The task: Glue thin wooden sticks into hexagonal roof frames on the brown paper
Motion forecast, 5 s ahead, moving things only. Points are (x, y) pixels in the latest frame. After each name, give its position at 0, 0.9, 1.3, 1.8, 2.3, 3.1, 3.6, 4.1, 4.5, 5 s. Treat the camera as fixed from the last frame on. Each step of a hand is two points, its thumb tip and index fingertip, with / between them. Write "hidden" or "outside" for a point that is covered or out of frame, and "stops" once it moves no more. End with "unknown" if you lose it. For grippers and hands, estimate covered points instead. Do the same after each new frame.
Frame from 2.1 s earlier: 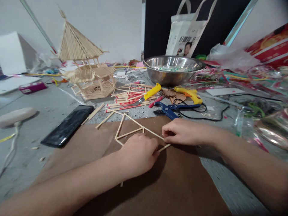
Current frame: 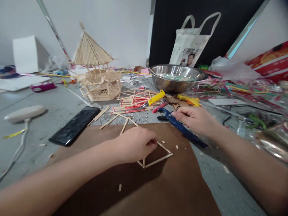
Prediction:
yellow hot glue gun: (190, 100) (190, 100) (190, 100) (189, 100) (201, 87) (181, 126) (171, 150) (170, 154) stops
short thin wooden stick: (159, 160) (159, 160) (159, 160) (159, 160) (158, 162) (149, 170) stops
left hand: (154, 145)/(153, 149) (142, 147)/(143, 149) (142, 149)/(142, 151) (141, 148)/(143, 151) (144, 162)/(153, 162) (136, 150)/(144, 151) (137, 150)/(142, 151) stops
right hand: (173, 113)/(181, 123) (184, 103)/(187, 108) (188, 106)/(189, 108) (191, 103)/(198, 109) (195, 100)/(197, 99) (185, 144)/(177, 137) (174, 169)/(179, 158) (173, 171)/(177, 160) (173, 172)/(178, 159) (173, 174)/(178, 160)

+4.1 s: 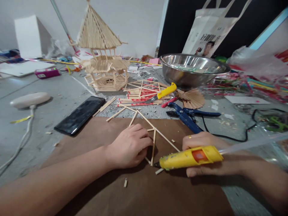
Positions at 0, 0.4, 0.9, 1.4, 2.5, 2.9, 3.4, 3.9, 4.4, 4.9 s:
yellow hot glue gun: (192, 158) (191, 157) (190, 158) (195, 149) (210, 116) (213, 108) stops
short thin wooden stick: (161, 171) (161, 171) (161, 171) (161, 171) (161, 171) (161, 171) (165, 164) (164, 163) (168, 164) (182, 166)
left hand: (147, 147)/(151, 147) (147, 147)/(151, 148) (147, 147)/(150, 148) (146, 147)/(151, 148) (148, 147)/(154, 149) (147, 149)/(153, 150) (147, 148)/(152, 149) (147, 148)/(153, 149) (148, 147)/(153, 147) (178, 169)/(169, 162)
right hand: (188, 174)/(191, 161) (188, 175)/(192, 161) (188, 178)/(192, 162) (188, 164)/(195, 156) unknown

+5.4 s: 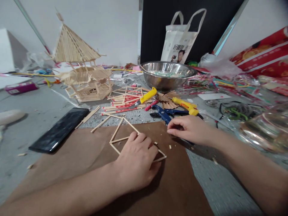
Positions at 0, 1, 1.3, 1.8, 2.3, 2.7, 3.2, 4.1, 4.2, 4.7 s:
yellow hot glue gun: (186, 106) (196, 91) (193, 94) (192, 120) (186, 132) (184, 134) (183, 134) (185, 127) (184, 118) (185, 101)
left hand: (160, 162)/(155, 157) (159, 160)/(153, 157) (159, 160)/(152, 158) (158, 158)/(153, 160) (158, 158)/(153, 160) (157, 158)/(153, 159) (158, 158)/(153, 160) (157, 158)/(152, 160) stops
right hand: (170, 129)/(171, 132) (195, 102)/(195, 100) (192, 101)/(189, 102) (196, 135)/(189, 132) (193, 144)/(183, 141) (191, 145)/(180, 142) (191, 145)/(178, 141) (188, 138)/(180, 135) (184, 129)/(182, 128) (180, 102)/(183, 106)

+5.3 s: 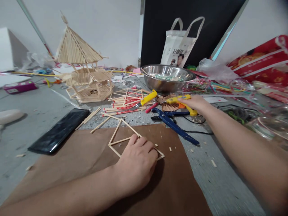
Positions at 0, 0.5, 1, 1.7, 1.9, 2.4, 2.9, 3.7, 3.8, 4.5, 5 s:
half-hexagon wooden stick frame: (134, 136) (133, 135) (134, 136) (133, 136) (134, 136) (134, 142) (131, 140) stops
short thin wooden stick: (160, 158) (160, 156) (160, 156) (160, 157) (160, 157) (149, 162) (149, 162) (149, 162) (149, 163) (155, 160) (156, 160)
left hand: (156, 160)/(152, 162) (156, 158)/(152, 160) (156, 158)/(154, 159) (156, 159)/(152, 161) (155, 158)/(153, 161) (137, 145)/(137, 142) (124, 136)/(124, 136) (125, 135)/(124, 138) (125, 135)/(124, 137) (152, 165)/(147, 159) (153, 161)/(147, 162)
right hand: (177, 99)/(184, 104) (148, 124)/(150, 126) (153, 140)/(151, 144) (153, 141)/(151, 145) (153, 141)/(151, 145) (149, 142)/(153, 143) (148, 141)/(152, 143) (146, 141)/(150, 145) (146, 142)/(150, 145) (148, 144)/(151, 145) (149, 144)/(151, 145)

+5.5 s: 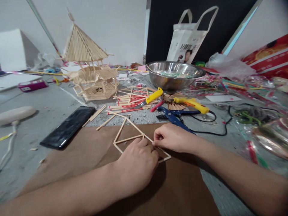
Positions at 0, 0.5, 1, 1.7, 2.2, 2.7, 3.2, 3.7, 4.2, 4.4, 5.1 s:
half-hexagon wooden stick frame: (137, 137) (137, 137) (137, 137) (137, 137) (137, 137) (137, 137) (137, 137) (138, 141) (135, 145) (133, 148) (127, 151)
short thin wooden stick: (163, 160) (163, 160) (163, 160) (163, 160) (163, 160) (163, 160) (163, 161) (156, 164) (155, 162) (154, 161) (151, 158)
left hand: (158, 161)/(153, 162) (159, 162)/(153, 162) (158, 161)/(153, 162) (159, 162)/(153, 162) (159, 162)/(153, 162) (159, 162)/(153, 162) (159, 162)/(152, 161) (138, 132)/(141, 133) (135, 132)/(137, 133) (132, 134)/(136, 134) (123, 139)/(129, 140)
right hand: (155, 143)/(157, 145) (155, 143)/(158, 145) (154, 143)/(157, 145) (155, 143)/(157, 145) (154, 143)/(157, 145) (156, 143)/(158, 145) (155, 142)/(158, 145) (155, 135)/(159, 141) (154, 134)/(158, 139) (154, 134)/(157, 139) (157, 131)/(160, 137)

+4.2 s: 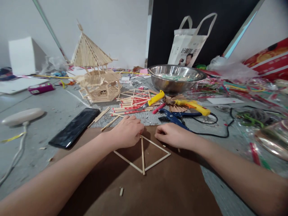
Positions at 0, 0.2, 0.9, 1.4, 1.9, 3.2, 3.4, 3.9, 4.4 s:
half-hexagon wooden stick frame: (138, 146) (136, 148) (130, 151) stops
short thin wooden stick: (158, 162) (157, 161) (154, 158) stops
left hand: (138, 133)/(140, 134) (135, 135)/(139, 135) (127, 140)/(132, 140) (133, 139)/(132, 141) (136, 140)/(135, 142) stops
right hand: (156, 135)/(160, 140) (156, 135)/(160, 140) (159, 132)/(162, 138) (166, 146)/(170, 148) (161, 144)/(165, 146) stops

